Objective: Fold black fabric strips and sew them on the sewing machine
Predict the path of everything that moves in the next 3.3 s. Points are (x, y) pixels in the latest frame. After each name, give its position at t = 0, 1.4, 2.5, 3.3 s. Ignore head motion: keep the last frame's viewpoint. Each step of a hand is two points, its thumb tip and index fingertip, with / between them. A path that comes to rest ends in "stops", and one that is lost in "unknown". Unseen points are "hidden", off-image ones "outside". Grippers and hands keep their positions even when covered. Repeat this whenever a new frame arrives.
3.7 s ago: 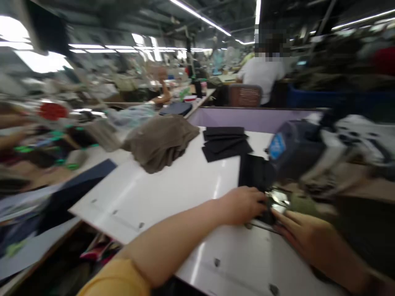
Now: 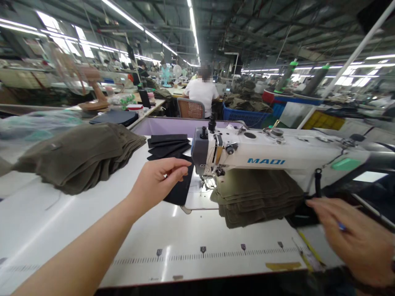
left hand: (187, 168)/(190, 166) (200, 155)/(195, 159) (192, 192)/(197, 191) (200, 192)/(209, 192)
right hand: (314, 212)/(306, 206) (252, 245)/(244, 249) (199, 191)/(197, 184) (205, 206)/(199, 196)

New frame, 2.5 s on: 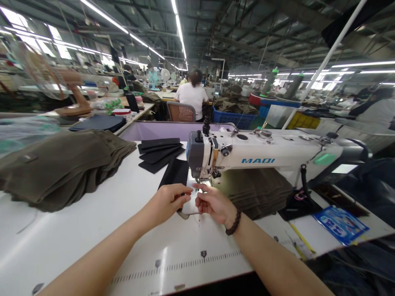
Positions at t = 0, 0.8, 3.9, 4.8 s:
thread snips on black strap: (300, 194) (300, 194) (217, 213) (215, 217)
left hand: (190, 196)/(194, 195) (198, 196)/(207, 195) (203, 222)/(203, 220) (204, 215)/(203, 216)
right hand: (196, 194)/(193, 188) (203, 209)/(196, 200) (222, 213)/(219, 206) (214, 219)/(223, 222)

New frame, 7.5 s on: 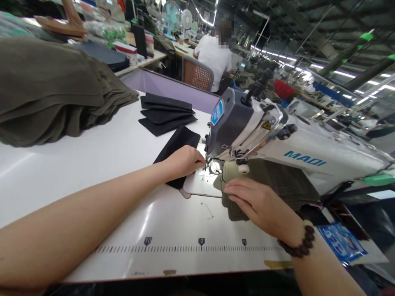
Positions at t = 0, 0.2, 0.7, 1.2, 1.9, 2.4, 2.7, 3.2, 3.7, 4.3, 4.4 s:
right hand: (234, 195)/(225, 195) (214, 177)/(211, 180) (216, 165)/(213, 165) (217, 167)/(216, 167) (216, 165)/(217, 165) (216, 164)/(217, 165) (214, 165)/(215, 165) stops

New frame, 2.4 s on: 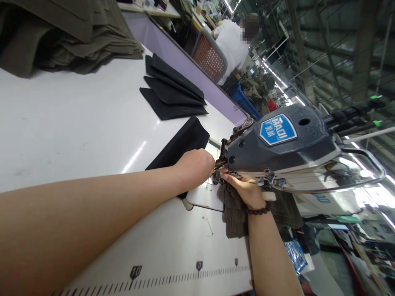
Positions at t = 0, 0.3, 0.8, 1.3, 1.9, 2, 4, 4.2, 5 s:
black fabric piece: (181, 144) (181, 144) (181, 144) (181, 144) (181, 144) (181, 144) (181, 144) (181, 144) (189, 167)
left hand: (212, 168)/(207, 171) (212, 168)/(206, 171) (212, 167)/(206, 171) (211, 168)/(209, 173) (210, 168)/(208, 173) (210, 168)/(208, 173) (217, 172)/(220, 177) (214, 169)/(214, 176) (191, 212)/(203, 194)

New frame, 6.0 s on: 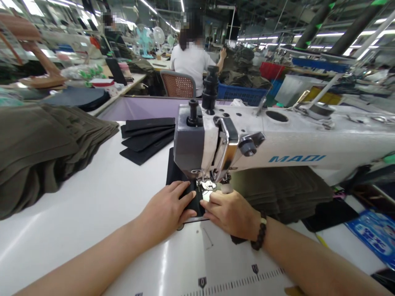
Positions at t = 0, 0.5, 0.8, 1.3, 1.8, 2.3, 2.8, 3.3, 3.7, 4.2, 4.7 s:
black fabric piece: (184, 181) (183, 180) (182, 179) (182, 179) (183, 177) (181, 176) (178, 166) (177, 164) (178, 164) (148, 212) (150, 217)
left hand: (195, 209)/(195, 192) (197, 210)/(195, 193) (197, 211)/(195, 193) (196, 210)/(195, 193) (196, 210)/(196, 198) (196, 208)/(197, 208) (194, 196)/(197, 192) (195, 194)/(196, 191) (196, 199)/(198, 192) (201, 221)/(202, 205) (191, 234)/(202, 222)
right hand: (204, 215)/(203, 207) (205, 215)/(204, 207) (205, 215)/(203, 207) (206, 216)/(202, 207) (204, 218)/(203, 208) (204, 215)/(203, 208) (203, 209)/(201, 197) (203, 210)/(201, 197) (203, 209)/(201, 198) (206, 210)/(204, 203) (206, 229)/(207, 221)

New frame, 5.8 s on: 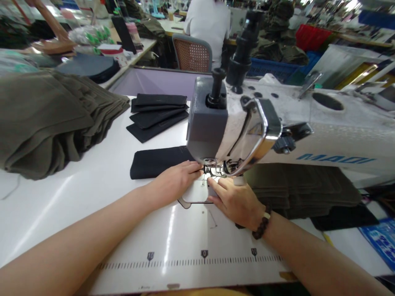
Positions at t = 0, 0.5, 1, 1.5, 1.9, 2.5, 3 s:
black fabric piece: (162, 162) (162, 160) (153, 158) (187, 172) (194, 168) (193, 164) (193, 164)
left hand: (197, 180)/(205, 175) (196, 174)/(205, 172) (149, 156)/(163, 135) (196, 201)/(200, 188) (203, 188)/(205, 179) (203, 185)/(204, 177) (202, 182)/(204, 176)
right hand: (210, 197)/(208, 181) (210, 198)/(209, 181) (209, 198)/(209, 185) (211, 201)/(209, 195) (212, 197)/(210, 188) (212, 193)/(208, 184) (212, 193)/(208, 182)

